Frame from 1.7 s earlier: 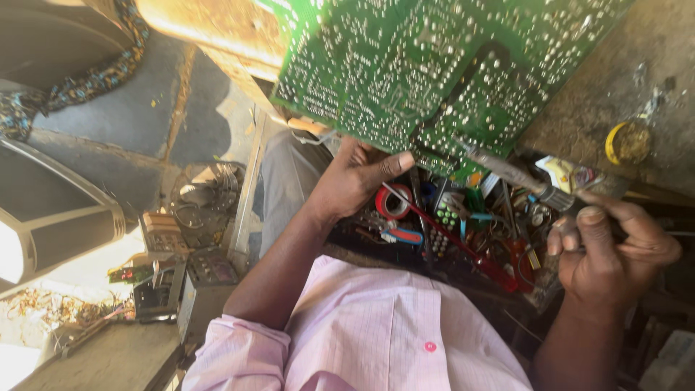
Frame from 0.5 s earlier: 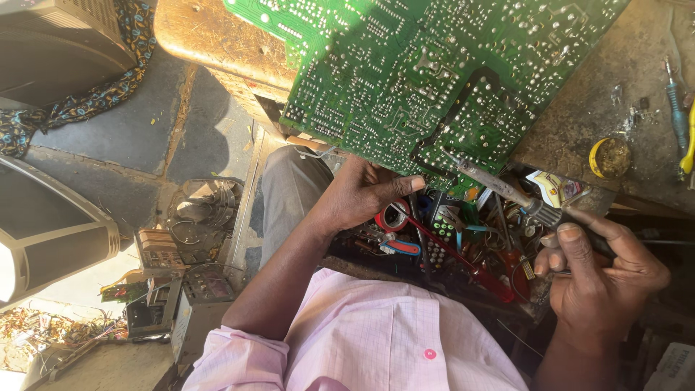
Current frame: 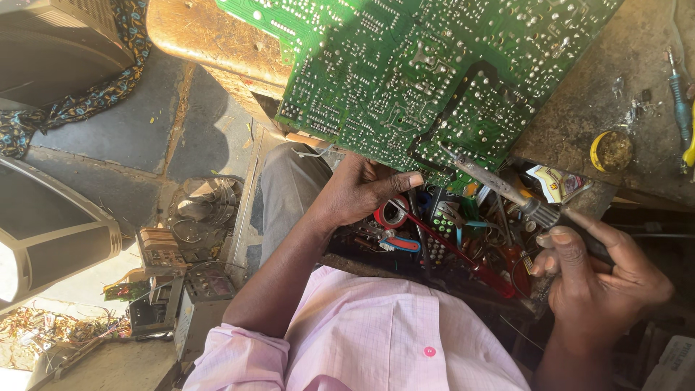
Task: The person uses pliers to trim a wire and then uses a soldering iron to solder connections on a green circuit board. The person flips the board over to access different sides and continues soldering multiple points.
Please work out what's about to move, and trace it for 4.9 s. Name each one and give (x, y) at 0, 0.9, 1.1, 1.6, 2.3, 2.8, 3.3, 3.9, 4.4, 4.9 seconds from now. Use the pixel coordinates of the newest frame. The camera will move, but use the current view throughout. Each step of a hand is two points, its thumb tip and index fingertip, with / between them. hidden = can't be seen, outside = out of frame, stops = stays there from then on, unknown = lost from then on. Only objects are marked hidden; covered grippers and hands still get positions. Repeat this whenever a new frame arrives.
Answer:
soldering iron: (541, 213) (545, 198) (548, 199) (561, 180) (577, 96) (588, 139) (550, 195) (511, 230) (484, 242) (507, 230)
green circuit board: (431, 59) (430, 59) (430, 59) (430, 60) (423, 61) (421, 60) (423, 61) (420, 64) stops
left hand: (416, 179)/(419, 147) (414, 179)/(420, 154) (416, 179)/(422, 156) (416, 180)/(420, 151) (414, 181)/(420, 155) (414, 180)/(420, 157) (413, 180)/(417, 154) (412, 185)/(417, 161) stops
right hand: (560, 227)/(568, 217) (558, 209)/(570, 196) (558, 214)/(576, 189) (583, 192)/(593, 171) (606, 96)/(593, 73) (611, 144)/(598, 135) (565, 229)/(575, 190) (531, 279)/(532, 236) (503, 287)/(502, 248) (511, 271)/(523, 249)

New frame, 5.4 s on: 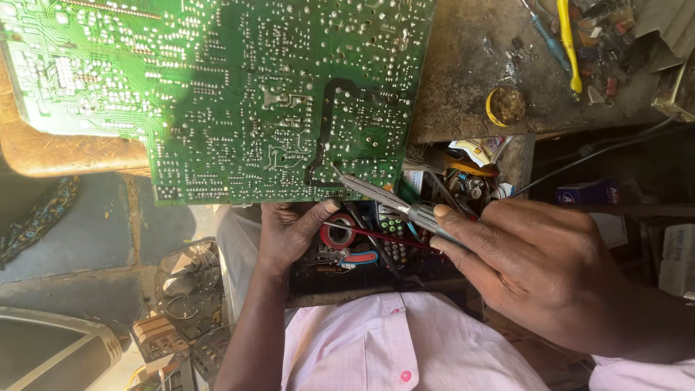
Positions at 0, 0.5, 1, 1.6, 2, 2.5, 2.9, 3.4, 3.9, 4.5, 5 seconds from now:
soldering iron: (426, 217) (430, 219) (432, 220) (431, 220) (431, 221) (445, 213) (462, 193) (450, 198) (436, 215) (444, 209) (442, 212)
green circuit board: (255, 81) (280, 85) (280, 88) (279, 87) (280, 88) (285, 86) (288, 83) stops
left hand: (334, 204)/(327, 183) (315, 195)/(314, 168) (285, 158)/(284, 134) (306, 162)/(286, 137) (306, 161)/(283, 139) (300, 165)/(295, 144) (313, 203)/(315, 185) (322, 185)/(329, 179) stops
right hand: (450, 255)/(447, 213) (451, 254)/(446, 223) (456, 257)/(447, 212) (455, 262)/(449, 226) (456, 265)/(446, 234) (459, 247)/(454, 226) (482, 213)/(491, 190) (468, 216)/(477, 192) (454, 243)/(454, 220) (459, 224)/(468, 199) (459, 235)/(463, 208)

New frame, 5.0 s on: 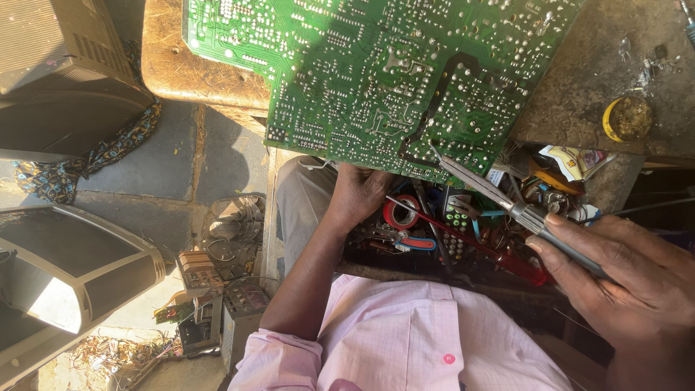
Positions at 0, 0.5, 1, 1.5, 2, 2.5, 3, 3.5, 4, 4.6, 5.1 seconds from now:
soldering iron: (528, 217) (511, 222) (526, 206) (517, 203) (519, 204) (515, 209) (518, 210) (517, 212) (517, 214) (535, 196) (538, 199)
left hand: (396, 160)/(403, 159) (400, 157)/(404, 151) (399, 156)/(405, 158) (399, 155)/(404, 155) (402, 161)/(408, 158) (408, 158)/(415, 154) (400, 154)/(402, 144) (404, 161)/(414, 152) (405, 168)/(411, 139) (404, 162)/(404, 154) (404, 166)/(396, 158)
right hand: (539, 245)/(557, 218) (531, 275)/(532, 230) (535, 240)/(538, 198) (548, 252)/(538, 209) (540, 245)/(544, 198) (533, 248)/(536, 202) (536, 251)/(539, 207) (535, 254)/(540, 209) (537, 260)/(538, 211) (553, 227)/(558, 185) (557, 229)/(565, 189)

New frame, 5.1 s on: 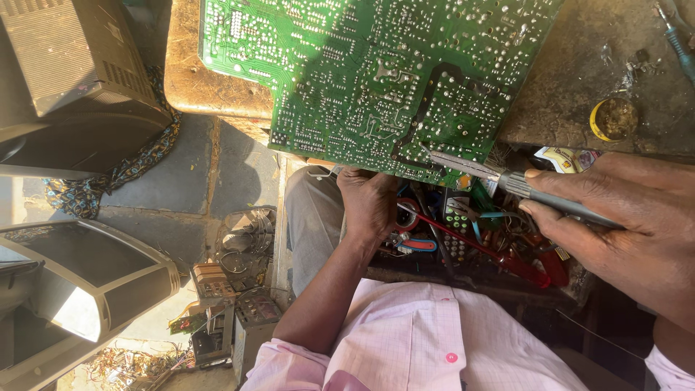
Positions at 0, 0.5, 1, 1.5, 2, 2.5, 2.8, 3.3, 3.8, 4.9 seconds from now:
soldering iron: (516, 184) (508, 191) (521, 189) (543, 164) (551, 138) (555, 118) (549, 120) (543, 128) (541, 134) (559, 157)
left hand: (398, 164)/(389, 156) (399, 175)/(392, 165) (400, 176)/(390, 159) (402, 175)/(393, 157) (403, 175)/(396, 152) (404, 176)/(398, 152) (404, 176)/(400, 155) (404, 174)/(405, 162) (405, 173)/(404, 157) (401, 159)/(407, 155)
right hand: (536, 212)/(540, 173) (526, 221)/(530, 183) (538, 214)/(537, 181) (566, 174)/(568, 153) (586, 138)/(582, 126) (583, 126)/(581, 103) (572, 130)/(574, 100) (563, 138)/(565, 111) (559, 143)/(558, 121) (584, 179)/(583, 160)

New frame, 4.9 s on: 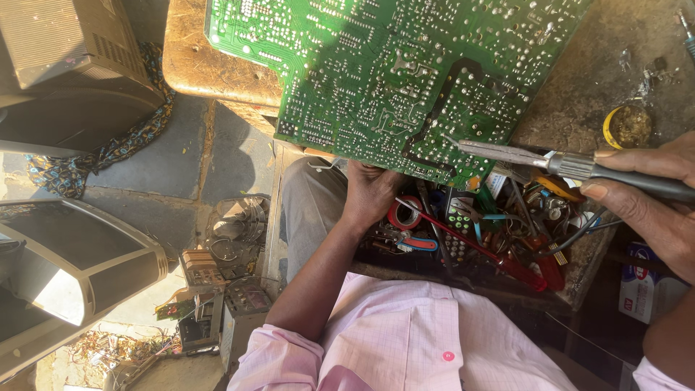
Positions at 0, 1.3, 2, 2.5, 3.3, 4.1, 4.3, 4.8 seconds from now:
soldering iron: (569, 166) (503, 222) (504, 215) (505, 216) (507, 216) (510, 215) stops
right hand: (593, 190)/(594, 170) (510, 269)/(520, 232) (524, 260)/(514, 224) (530, 265)/(511, 221) (529, 267)/(521, 226) stops

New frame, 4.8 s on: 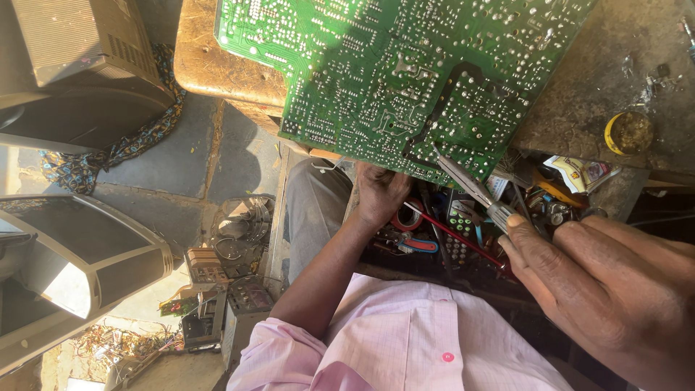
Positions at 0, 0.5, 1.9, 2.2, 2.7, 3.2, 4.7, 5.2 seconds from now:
soldering iron: (503, 215) (501, 215) (499, 201) (508, 199) (506, 197) (536, 193) (486, 202) (500, 194)
right hand: (519, 270)/(514, 225) (519, 275)/(507, 226) (507, 232)/(517, 196) (519, 227)/(529, 194) (521, 230)/(525, 192) (545, 217)/(558, 188) (500, 249)/(494, 202) (512, 242)/(503, 192)

